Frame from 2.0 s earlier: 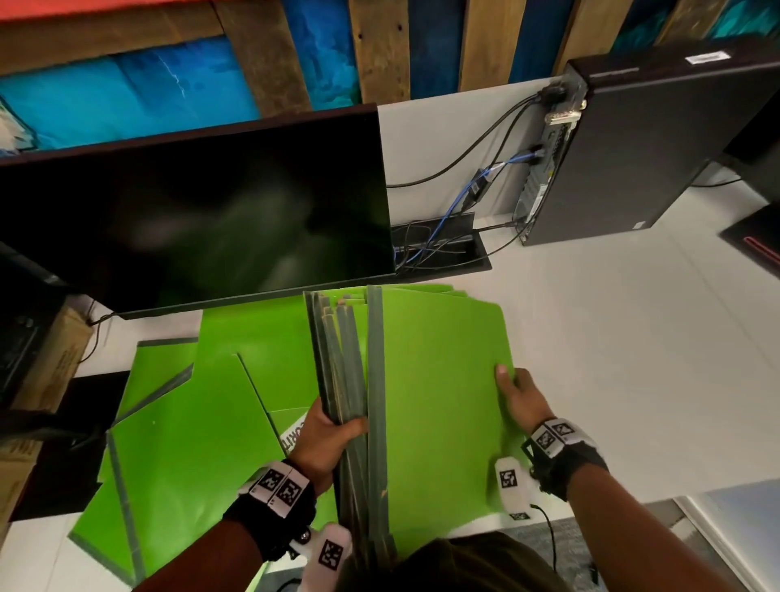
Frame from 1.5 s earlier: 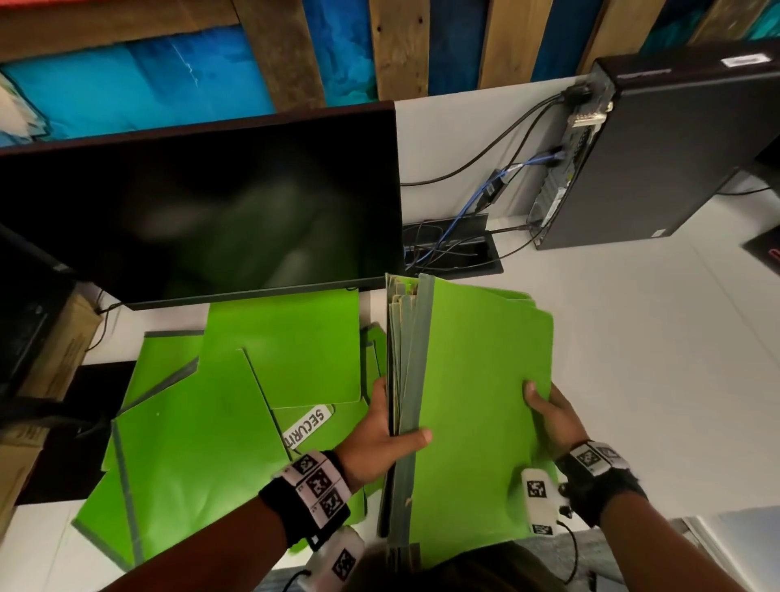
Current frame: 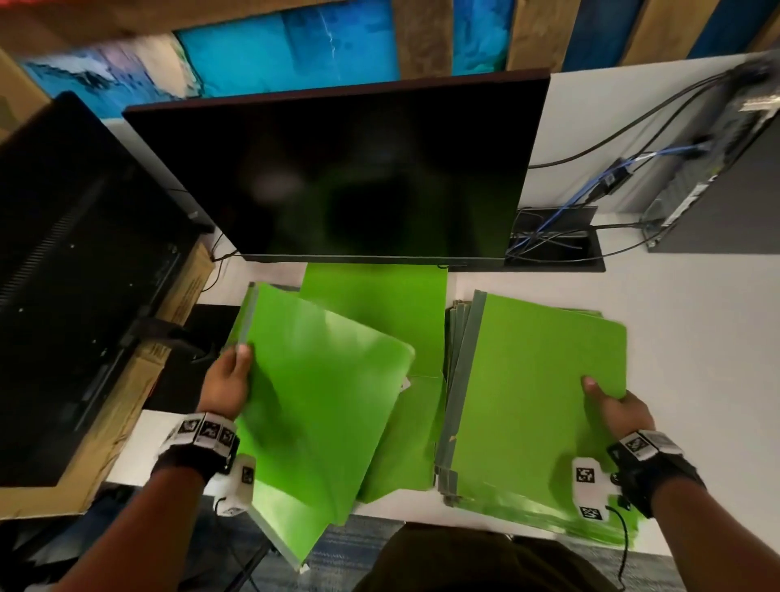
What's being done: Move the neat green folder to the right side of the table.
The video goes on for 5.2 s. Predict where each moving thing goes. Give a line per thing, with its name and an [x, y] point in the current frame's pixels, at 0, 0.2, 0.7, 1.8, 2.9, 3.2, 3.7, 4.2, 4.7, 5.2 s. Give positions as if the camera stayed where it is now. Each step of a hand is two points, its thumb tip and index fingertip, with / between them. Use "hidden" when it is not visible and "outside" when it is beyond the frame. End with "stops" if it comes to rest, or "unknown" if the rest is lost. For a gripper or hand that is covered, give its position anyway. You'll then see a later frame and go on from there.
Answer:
thick stack of green folders: [536, 409] [535, 410] [538, 413] [535, 409] [530, 406] [551, 418] [526, 417] [524, 410] stops
plain green folder with grey spine: [319, 393] [345, 390] [369, 400] [294, 433] [333, 337] [452, 326] [532, 405] hidden hidden hidden
green folder labelled SECURITY: [384, 308] [384, 308] [384, 308] [384, 308] [384, 308] [384, 308] [384, 308] [388, 326] [362, 369] [348, 373]
left hand: [245, 344]/[255, 356] [310, 318]/[299, 331] [364, 336]/[362, 329] [233, 403]/[216, 433] [265, 343]/[248, 310] [364, 295]/[359, 247] [448, 359]/[449, 336] [406, 371]/[399, 343] [389, 377]/[380, 357] [329, 347]/[302, 303]

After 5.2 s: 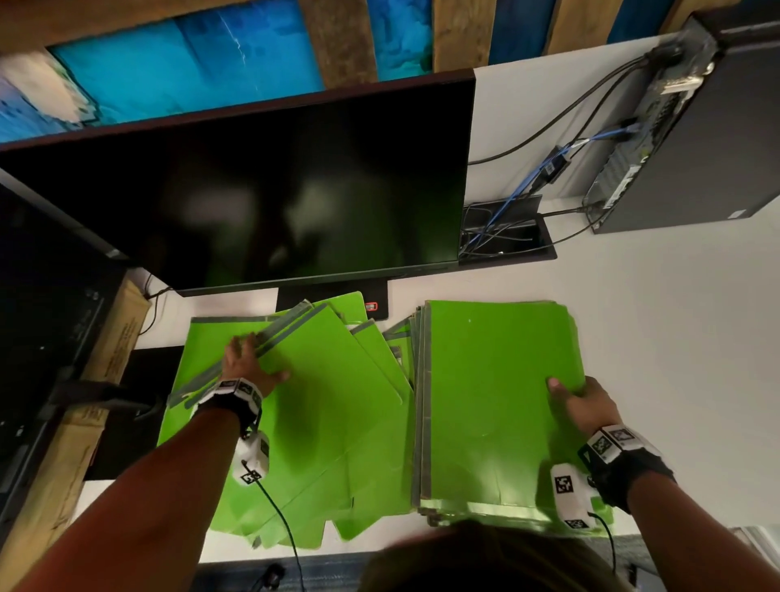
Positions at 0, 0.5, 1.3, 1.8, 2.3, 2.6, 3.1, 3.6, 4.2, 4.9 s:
thick stack of green folders: [500, 409] [503, 407] [545, 418] [497, 416] [494, 409] [496, 409] [494, 410] [495, 409] [497, 407] [543, 415]
green folder labelled SECURITY: [311, 409] [325, 414] [503, 445] [556, 444] [528, 421] [523, 417] [509, 407] [509, 404] [515, 421] [593, 392]
green folder with black scribble: [210, 348] [210, 348] [210, 348] [210, 348] [254, 382] [260, 392] [300, 417] [319, 427] [299, 417] [461, 402]
left hand: [290, 377]/[254, 333] [298, 382]/[274, 349] [407, 348]/[378, 336] [446, 385]/[415, 368] [350, 380]/[320, 341] [346, 406]/[325, 356] [335, 365]/[316, 335] [345, 368]/[325, 340] [284, 342]/[280, 338] [408, 335]/[394, 335]

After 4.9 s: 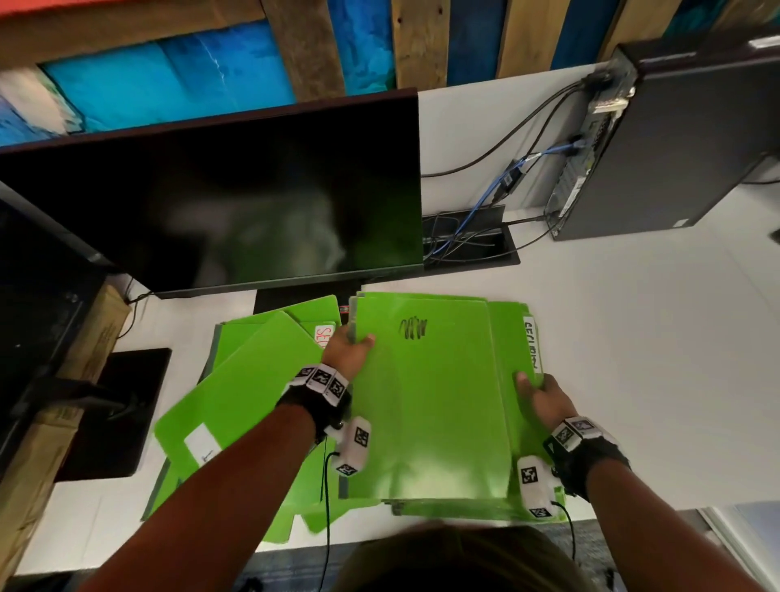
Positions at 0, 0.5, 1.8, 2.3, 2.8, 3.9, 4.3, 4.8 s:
thick stack of green folders: [506, 409] [461, 402] [466, 399] [468, 400] [472, 398] [467, 398] [466, 397] [483, 400]
green folder with black scribble: [427, 397] [462, 398] [464, 393] [464, 394] [463, 390] [463, 393] [463, 392] [482, 397]
green folder with blue I.T label: [244, 397] [244, 397] [281, 397] [264, 408] [297, 415] [299, 433] [302, 433] [351, 367]
left hand: [377, 333]/[365, 334] [386, 353]/[374, 328] [261, 431]/[209, 456] [202, 412]/[163, 413] [256, 404]/[214, 400] [257, 405]/[236, 394] [254, 393]/[246, 376] [282, 341]/[281, 317]

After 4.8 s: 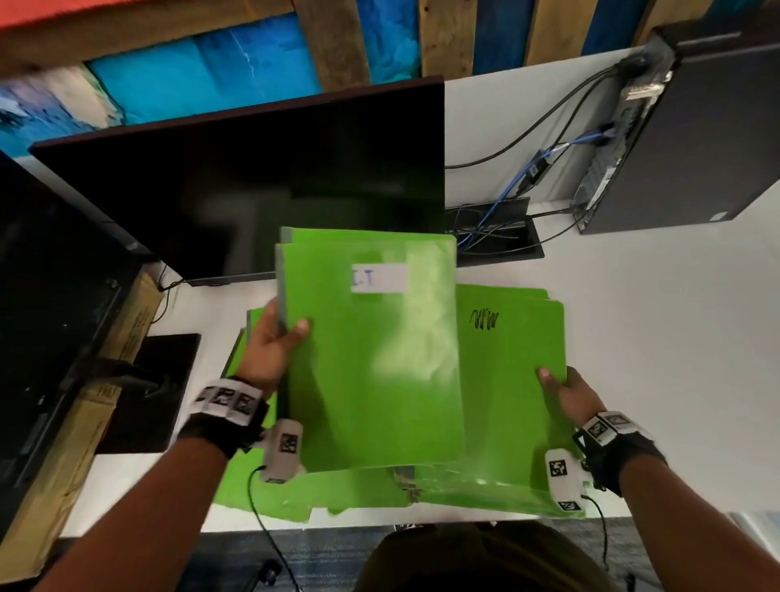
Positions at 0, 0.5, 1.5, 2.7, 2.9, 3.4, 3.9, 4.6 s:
thick stack of green folders: [502, 393] [486, 397] [505, 400] [504, 398] [531, 413] [498, 401] stops
green folder with blue I.T label: [372, 354] [480, 408] [507, 411] [506, 407] [530, 426] hidden hidden hidden
green folder with black IT label: [336, 376] [336, 376] [324, 394] [363, 242] [467, 318] [533, 380] [519, 391] [514, 389]
glossy green folder with grey spine: hidden [394, 319] [394, 319] [394, 319] [394, 319] [394, 319] [368, 404] [353, 411]
left hand: [306, 327]/[305, 304] [429, 353]/[408, 334] [365, 372]/[351, 331] [266, 194]/[269, 183] [374, 262]/[374, 264] [425, 337]/[419, 321] [386, 353]/[363, 324] [358, 371]/[348, 342]
right hand: [540, 368]/[551, 375] [542, 366]/[554, 375] [564, 375]/[566, 382] [562, 373]/[568, 381] [565, 371]/[573, 382] [574, 364]/[583, 383] [554, 374]/[577, 383] [553, 370]/[568, 379]

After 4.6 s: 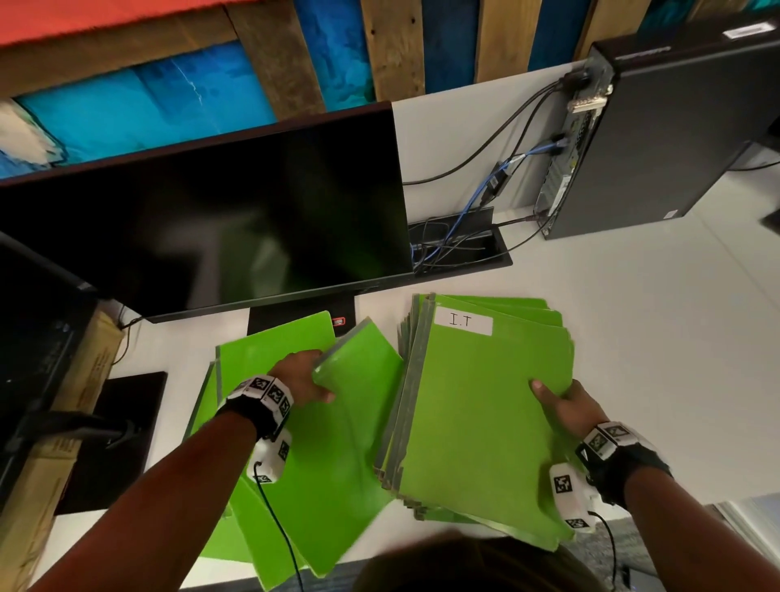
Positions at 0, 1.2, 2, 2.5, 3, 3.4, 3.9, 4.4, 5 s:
thick stack of green folders: [481, 413] [518, 409] [483, 413] [463, 409] [450, 405] [452, 405] [449, 402] [474, 399] [455, 416]
glossy green folder with grey spine: [329, 446] [424, 430] [483, 427] [447, 432] [421, 430] [414, 431] [408, 434] hidden hidden
unlabelled green folder: [271, 354] [271, 354] [271, 354] [282, 411] [264, 439] [249, 468] [215, 448] [330, 454] [441, 447]
unlabelled green folder: [205, 415] [205, 415] [205, 415] [205, 415] [205, 415] [195, 503] [126, 512] [344, 465] hidden
left hand: [335, 398]/[323, 367] [403, 362]/[380, 305] [430, 386]/[403, 346] [253, 439]/[187, 455] [234, 456]/[198, 437] [244, 458]/[185, 450] [170, 433]/[173, 433] [327, 382]/[332, 373] [401, 380]/[366, 359]
right hand: [529, 379]/[545, 385] [529, 380]/[547, 389] [538, 381]/[554, 391] [511, 378]/[531, 391] [496, 372]/[522, 387] [497, 375]/[519, 387] [493, 372]/[517, 385] [493, 373]/[517, 387] [487, 386]/[504, 380]

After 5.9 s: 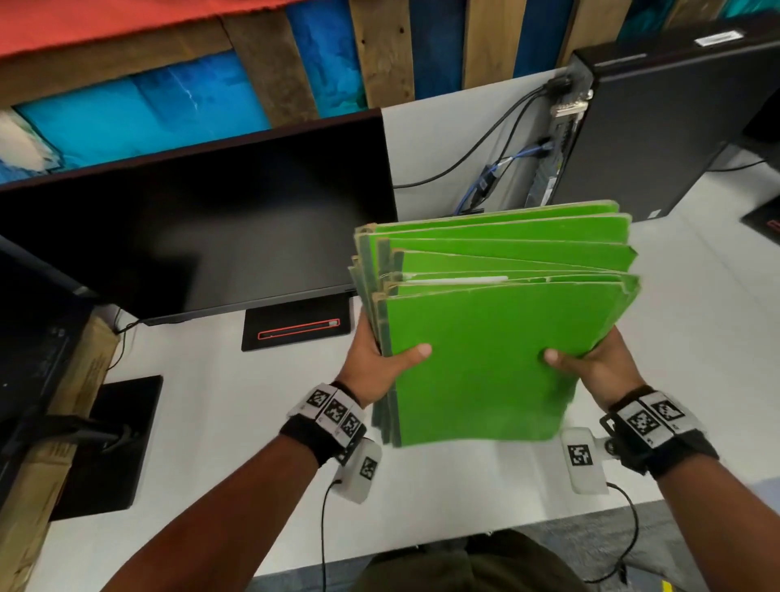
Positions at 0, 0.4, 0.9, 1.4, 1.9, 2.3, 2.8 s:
thick stack of green folders: [487, 336] [473, 345] [467, 337] [468, 337] [470, 339] [472, 339] [528, 349]
left hand: [425, 351]/[393, 307] [407, 366]/[332, 279] [400, 335]/[373, 263] [401, 340]/[380, 267] [404, 346]/[379, 317] [414, 373]/[386, 343] [488, 323]/[461, 324]
right hand: [542, 356]/[554, 313] [529, 382]/[538, 337] [551, 325]/[591, 244] [567, 323]/[563, 258] [548, 339]/[539, 305] [530, 368]/[530, 364] [580, 322]/[586, 330]

